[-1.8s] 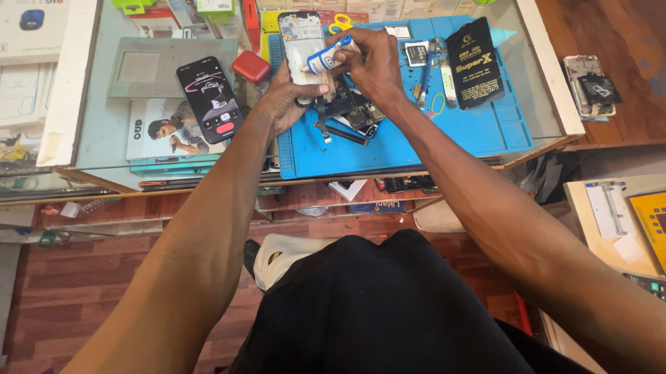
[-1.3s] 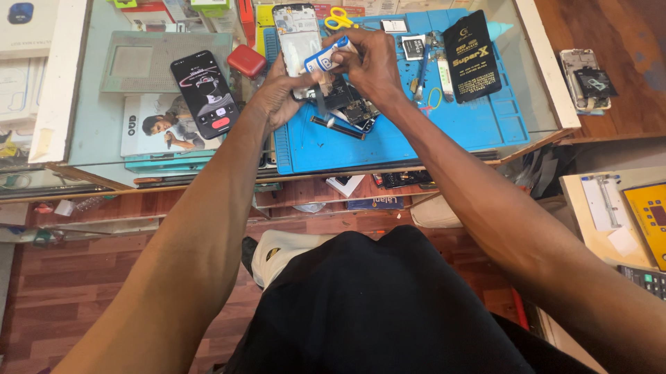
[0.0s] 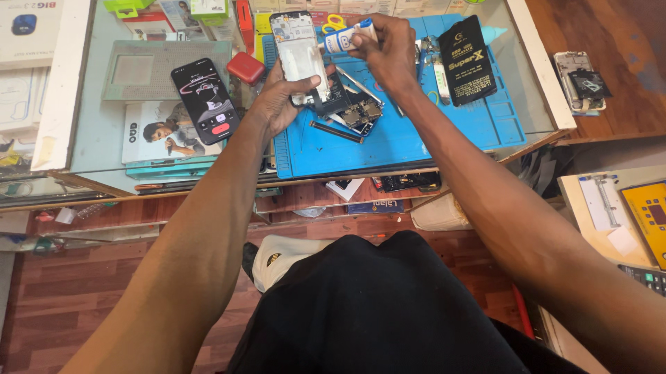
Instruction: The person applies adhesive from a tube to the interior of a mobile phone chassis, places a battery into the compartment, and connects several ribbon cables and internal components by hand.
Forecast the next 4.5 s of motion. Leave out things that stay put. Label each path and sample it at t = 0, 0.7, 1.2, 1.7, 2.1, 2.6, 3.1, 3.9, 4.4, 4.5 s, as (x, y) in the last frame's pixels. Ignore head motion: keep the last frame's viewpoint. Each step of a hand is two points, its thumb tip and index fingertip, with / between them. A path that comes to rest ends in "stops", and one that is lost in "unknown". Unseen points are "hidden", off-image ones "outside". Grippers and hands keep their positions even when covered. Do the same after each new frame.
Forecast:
mobile phone chassis: (300, 56) (299, 57) (301, 57) (300, 55) (299, 55) (299, 54) (298, 58) (294, 56) (275, 59) (273, 60)
blue and white adhesive tube: (348, 38) (341, 47) (345, 55) (346, 64) (349, 70) (348, 70) (351, 53) (381, 72) (376, 97) (375, 103)
left hand: (318, 84)/(307, 46) (318, 83)/(306, 47) (318, 83)/(306, 48) (317, 81)/(309, 45) (315, 74)/(304, 43) (316, 75)/(305, 44) (287, 50)/(310, 43) (274, 42)/(304, 35) (258, 47)/(290, 42) (255, 48)/(284, 42)
right hand: (354, 36)/(349, 23) (351, 40)/(343, 30) (353, 50)/(345, 40) (352, 57)/(345, 46) (354, 62)/(348, 51) (354, 60)/(346, 50) (366, 45)/(369, 19) (365, 67)/(386, 58) (314, 97)/(338, 72) (311, 109)/(344, 77)

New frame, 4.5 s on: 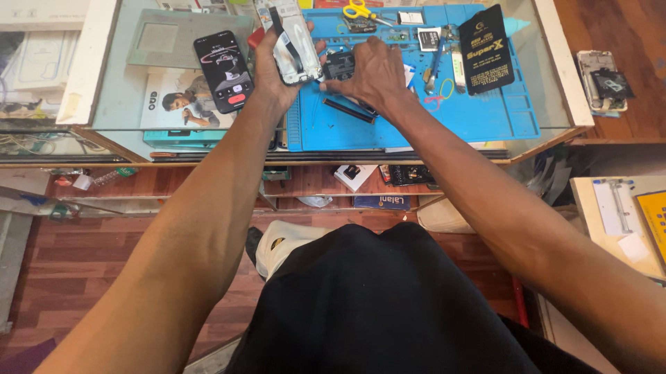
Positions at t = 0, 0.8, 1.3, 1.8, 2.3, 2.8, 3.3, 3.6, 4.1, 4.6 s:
mobile phone chassis: (291, 38) (292, 42) (309, 37) (313, 36) (321, 35) (322, 33) (322, 34) (324, 34) (320, 32) (322, 42)
black phone battery: (339, 65) (387, 1) (373, 16) (350, 14) (327, 30) (326, 35) (325, 41) (326, 42) (322, 42) (324, 51)
left hand: (275, 24)/(303, 21) (283, 29)/(309, 25) (316, 61)/(317, 16) (326, 68)/(317, 23) (330, 65)/(327, 18) (329, 62)/(326, 18) (311, 30)/(330, 19) (313, 29)/(332, 20) (311, 30)/(317, 14) (313, 31)/(323, 29)
right hand: (325, 91)/(361, 61) outside (377, 8)/(372, 2) (364, 1)/outside (335, 24)/outside (332, 33)/(336, 2) (334, 41)/(337, 7) (333, 41)/(338, 5) (333, 32)/(342, 6) (335, 44)/(342, 24)

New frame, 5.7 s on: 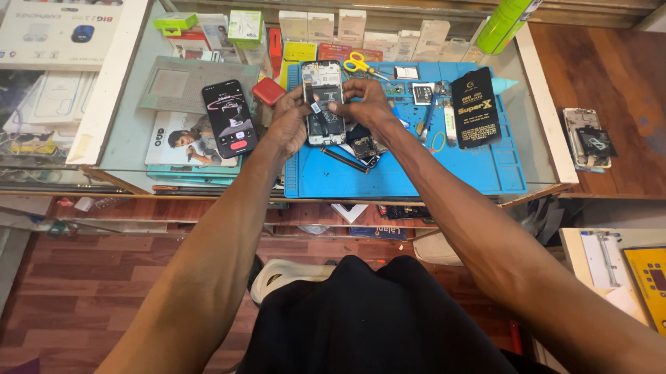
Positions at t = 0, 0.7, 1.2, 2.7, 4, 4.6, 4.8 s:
mobile phone chassis: (324, 103) (321, 97) (324, 98) (293, 87) (299, 98) (305, 103) (307, 103)
black phone battery: (325, 110) (323, 105) (325, 106) (297, 94) (301, 105) (306, 109) (308, 108)
left hand: (319, 101)/(321, 86) (314, 95)/(317, 83) (313, 101)/(321, 80) (282, 83)/(284, 73) (299, 90)/(303, 82) (305, 93)/(309, 88) (308, 94)/(312, 85)
right hand: (330, 108)/(334, 97) (328, 102)/(337, 93) (331, 101)/(341, 98) (393, 84)/(390, 83) (379, 127)/(367, 114) (368, 132)/(365, 123) (371, 129)/(368, 126)

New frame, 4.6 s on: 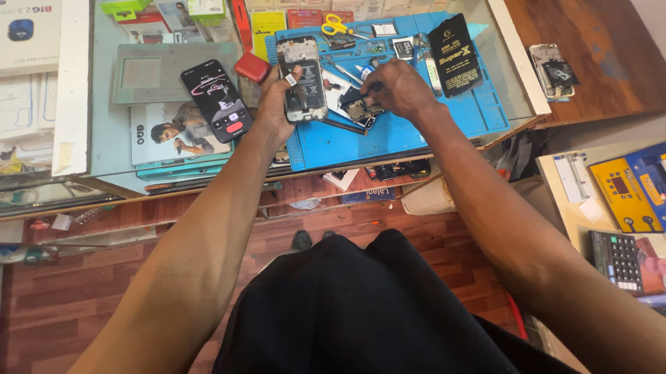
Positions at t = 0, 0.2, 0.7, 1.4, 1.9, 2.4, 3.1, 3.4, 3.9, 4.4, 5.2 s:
mobile phone chassis: (302, 79) (305, 78) (310, 78) (314, 70) (315, 66) (314, 62) (323, 65) stops
black phone battery: (304, 85) (306, 84) (311, 84) (315, 77) (316, 73) (314, 70) (323, 75) stops
phone motherboard: (361, 107) (362, 107) (354, 95) (349, 72) (349, 70) (360, 38) (325, 28) (325, 29) (324, 30) (327, 32) (320, 28)
left hand: (301, 67)/(302, 61) (306, 69)/(306, 58) (314, 70)/(315, 58) (318, 60)/(317, 50) (319, 58)/(317, 48) (321, 59)/(313, 39) (325, 53)/(319, 35) (319, 49)/(317, 33) (310, 41)/(316, 40) (306, 32)/(320, 36) (302, 27)/(316, 30)
right hand: (370, 101)/(366, 92) (372, 96)/(368, 94) (369, 85)/(368, 82) (358, 64)/(360, 62) (355, 61)/(353, 58) (375, 37)/(373, 25) (341, 24)/(339, 5) (339, 26)/(344, 12) (338, 26)/(340, 18) (338, 22)/(338, 13) (341, 19)/(348, 5)

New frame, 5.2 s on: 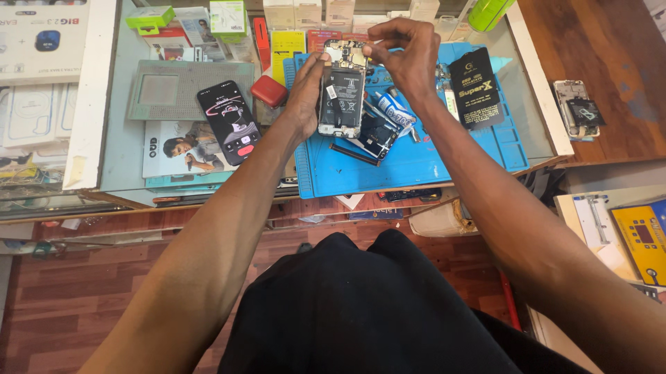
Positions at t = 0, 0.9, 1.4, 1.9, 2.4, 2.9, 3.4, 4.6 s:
left hand: (327, 53)/(341, 56) (330, 53)/(342, 55) (334, 55)/(341, 63) (336, 53)/(346, 60) (335, 51)/(345, 57) (336, 52)/(345, 57) (336, 49)/(344, 55) (340, 44)/(348, 49)
right hand: (366, 48)/(374, 34) (357, 48)/(361, 41) (360, 51)/(366, 45) (366, 50)/(370, 46) (363, 47)/(358, 32) (365, 48)/(370, 43) (363, 43)/(363, 40) (369, 40)/(370, 37)

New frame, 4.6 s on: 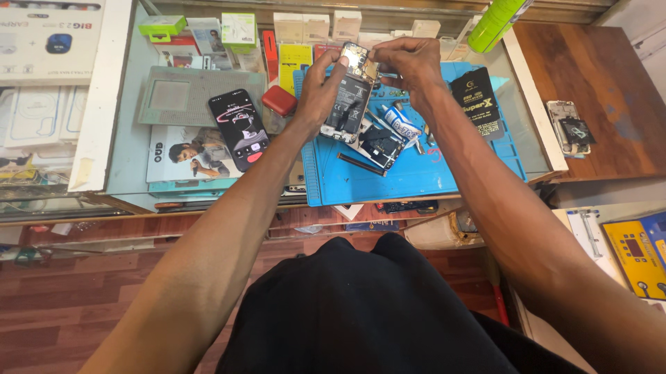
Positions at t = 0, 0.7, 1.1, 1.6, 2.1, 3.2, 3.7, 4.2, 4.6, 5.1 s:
mobile phone chassis: (350, 93) (350, 93) (351, 96) (357, 107) (366, 115) stops
black phone battery: (348, 105) (348, 103) (349, 106) (356, 116) (365, 124) stops
phone motherboard: (359, 62) (359, 61) (361, 64) (365, 73) (375, 84) (370, 90) (369, 85) (370, 84) (373, 87) (375, 88)
left hand: (346, 58)/(352, 63) (342, 57)/(354, 63) (345, 59)/(356, 64) (349, 62)/(358, 71) (375, 71)/(377, 81) (369, 79)/(371, 84) (351, 85)/(358, 80) (350, 84)/(366, 79) (355, 82)/(370, 81) (356, 77)/(366, 78)
right hand: (373, 56)/(374, 53) (376, 49)/(371, 46) (373, 52)/(370, 47) (380, 64)/(375, 58) (391, 66)/(380, 64) (385, 90)/(380, 74) (390, 89)/(385, 70) (391, 96)/(392, 70) (395, 87)/(394, 74) (395, 90)/(394, 79)

